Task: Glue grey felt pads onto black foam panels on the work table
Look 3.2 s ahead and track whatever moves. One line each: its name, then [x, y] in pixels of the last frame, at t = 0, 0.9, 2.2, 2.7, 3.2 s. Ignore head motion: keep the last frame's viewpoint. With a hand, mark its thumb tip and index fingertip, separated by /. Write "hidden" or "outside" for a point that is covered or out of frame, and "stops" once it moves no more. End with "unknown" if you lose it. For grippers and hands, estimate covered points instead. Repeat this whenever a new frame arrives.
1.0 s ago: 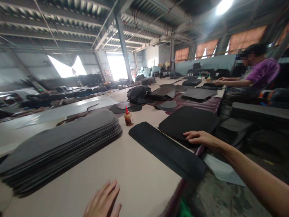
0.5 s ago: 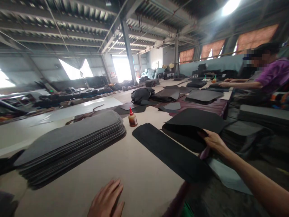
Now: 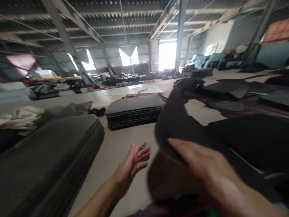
black foam panel: [176, 124] [154, 169] [147, 155] stops
glue bottle with red nozzle: [174, 106] [174, 106] [174, 106] [172, 111] [170, 117]
left hand: [133, 144]/[147, 143] [113, 163]/[106, 152] unknown
right hand: [174, 165]/[163, 144] [169, 167]/[165, 152] [176, 111]/[178, 110] unknown

